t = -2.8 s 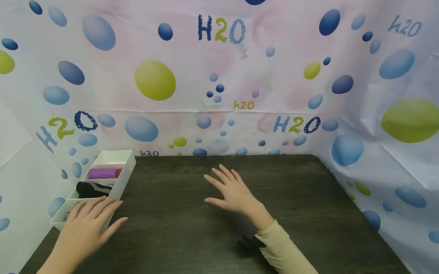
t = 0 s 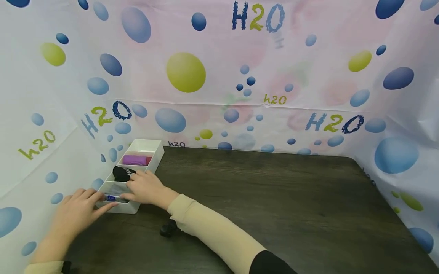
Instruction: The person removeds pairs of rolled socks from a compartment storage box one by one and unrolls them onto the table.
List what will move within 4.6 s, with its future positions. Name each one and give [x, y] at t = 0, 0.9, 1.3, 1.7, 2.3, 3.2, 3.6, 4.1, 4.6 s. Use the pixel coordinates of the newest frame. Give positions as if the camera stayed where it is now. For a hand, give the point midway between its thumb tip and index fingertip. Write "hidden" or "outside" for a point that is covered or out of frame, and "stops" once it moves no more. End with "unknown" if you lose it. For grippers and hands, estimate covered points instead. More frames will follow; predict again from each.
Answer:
gray sock with blue marks: [115, 193] [116, 193] [115, 193] [117, 190] [114, 180] [148, 172] [174, 172] [203, 170] [228, 176]
gray sock with blue marks: [115, 193] [116, 193] [115, 193] [117, 190] [114, 180] [148, 172] [174, 172] [203, 170] [228, 176]
left hand: [109, 206] [106, 206] [108, 206] [108, 206] [106, 206] [107, 206] [106, 207] [120, 197] [160, 187]
right hand: [124, 196] [123, 201] [123, 199] [124, 200] [124, 191] [157, 179] [180, 176] [209, 175] [234, 181]

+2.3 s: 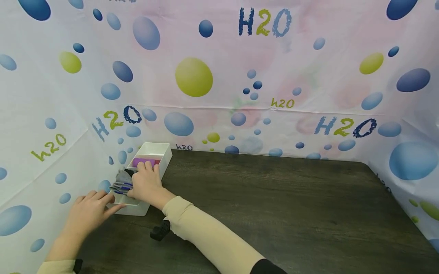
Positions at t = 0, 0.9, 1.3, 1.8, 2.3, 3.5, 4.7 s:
gray sock with blue marks: [123, 182] [155, 175] [179, 175] [208, 173] [232, 179] [254, 202] [256, 203]
gray sock with blue marks: [123, 182] [155, 175] [179, 175] [208, 173] [232, 179] [254, 202] [256, 203]
left hand: [115, 207] [117, 207] [116, 208] [129, 198] [167, 189] [234, 188] [257, 231]
right hand: [133, 193] [165, 181] [187, 179] [215, 179] [241, 185] [262, 205] [257, 198]

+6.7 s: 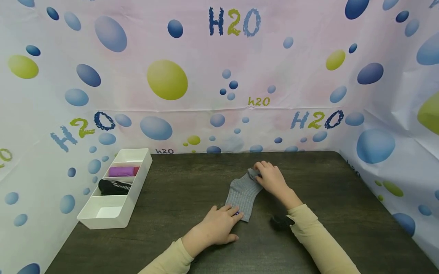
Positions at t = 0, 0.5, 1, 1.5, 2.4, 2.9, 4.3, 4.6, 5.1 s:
gray sock with blue marks: [244, 193] [245, 193] [245, 193] [246, 192] [245, 192] [245, 191] [269, 190] [272, 191] [287, 192]
gray sock with blue marks: [244, 193] [244, 193] [245, 193] [245, 191] [243, 192] [244, 191] [269, 188] [272, 189] [289, 190]
left hand: [242, 229] [241, 229] [242, 230] [241, 230] [242, 230] [241, 223] [256, 175] [262, 176] [278, 179]
right hand: [255, 175] [257, 176] [262, 170] [266, 167] [257, 181] [261, 182] [280, 222] [276, 227] [288, 228]

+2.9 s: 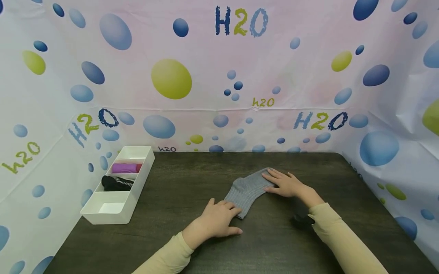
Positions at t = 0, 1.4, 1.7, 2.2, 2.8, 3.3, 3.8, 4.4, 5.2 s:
gray sock with blue marks: [247, 191] [271, 190] [274, 191] [289, 193] [312, 193] [324, 187] [331, 184] [330, 183] [333, 180]
gray sock with blue marks: [247, 191] [273, 189] [276, 190] [292, 192] [316, 190] [329, 184] [336, 182] [336, 180] [343, 185]
left hand: [242, 222] [258, 175] [264, 176] [280, 179] [302, 180] unknown
right hand: [264, 182] [282, 223] [277, 227] [289, 229] [320, 227] [331, 218] [335, 216] [335, 216] [340, 213]

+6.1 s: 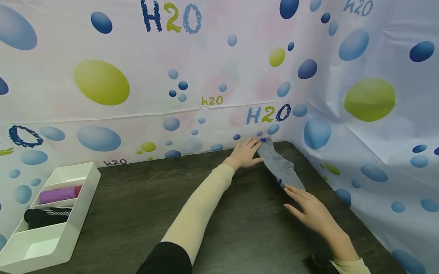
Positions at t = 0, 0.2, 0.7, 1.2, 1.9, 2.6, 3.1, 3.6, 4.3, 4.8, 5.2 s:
gray sock with blue marks: [280, 167] [276, 168] [265, 176] [263, 179] [262, 180] stops
left hand: [263, 151] [260, 153] [255, 162] [253, 167] unknown
right hand: [286, 199] [280, 202] [270, 212] [270, 214] [266, 217] [267, 213] [265, 212] [262, 214] [250, 219] [228, 221] [204, 228]

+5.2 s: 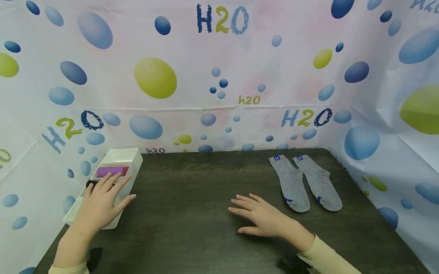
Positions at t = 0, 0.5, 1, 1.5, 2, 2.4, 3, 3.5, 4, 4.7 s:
left hand: [131, 187] [102, 188] [88, 212] [94, 220] stops

